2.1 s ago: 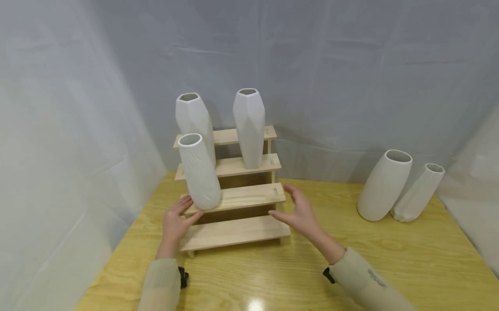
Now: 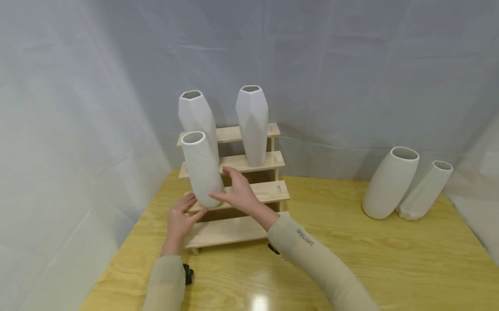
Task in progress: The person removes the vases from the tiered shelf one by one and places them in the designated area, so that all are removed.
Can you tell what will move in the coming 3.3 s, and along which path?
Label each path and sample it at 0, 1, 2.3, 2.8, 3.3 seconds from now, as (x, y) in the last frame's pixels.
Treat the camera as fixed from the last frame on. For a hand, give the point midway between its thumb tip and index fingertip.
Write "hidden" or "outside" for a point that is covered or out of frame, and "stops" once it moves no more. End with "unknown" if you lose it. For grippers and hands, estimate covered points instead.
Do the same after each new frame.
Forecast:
white textured round vase: (203, 170) (203, 170) (205, 170) (206, 171) (215, 172)

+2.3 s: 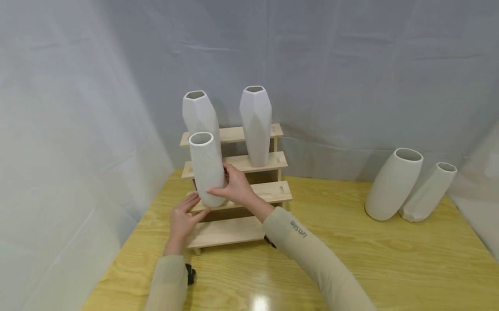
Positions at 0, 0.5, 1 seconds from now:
white textured round vase: (207, 170) (209, 171) (218, 172)

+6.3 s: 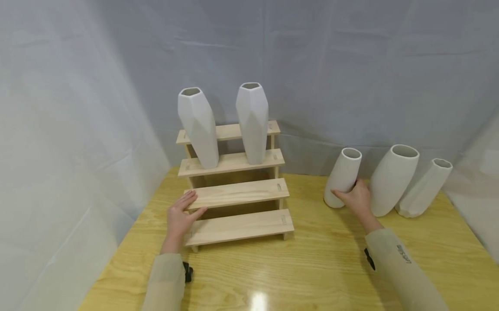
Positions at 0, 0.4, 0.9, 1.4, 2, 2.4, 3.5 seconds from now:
right hand: (332, 184) (334, 183) (341, 179) (334, 178) (310, 167) (293, 160) (257, 143)

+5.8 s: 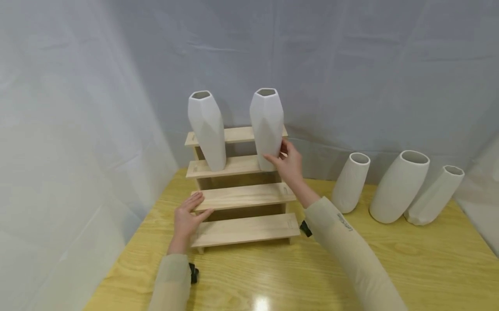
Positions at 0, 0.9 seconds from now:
white faceted vase: (267, 130) (295, 148)
right hand: (264, 147) (288, 166)

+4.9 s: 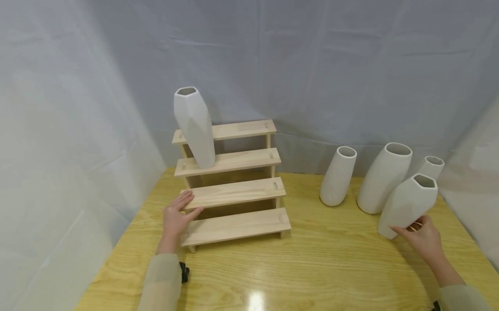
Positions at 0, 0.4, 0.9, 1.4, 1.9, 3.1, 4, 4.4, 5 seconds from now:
right hand: (389, 220) (390, 218) (390, 218) (392, 216) (392, 216) (408, 204) (429, 183) (403, 181) (347, 172)

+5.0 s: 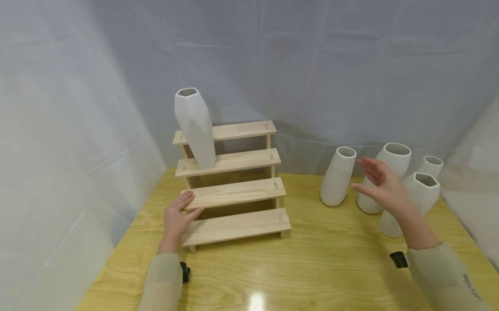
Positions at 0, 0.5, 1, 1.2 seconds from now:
right hand: (347, 172) (298, 164) (256, 151) unknown

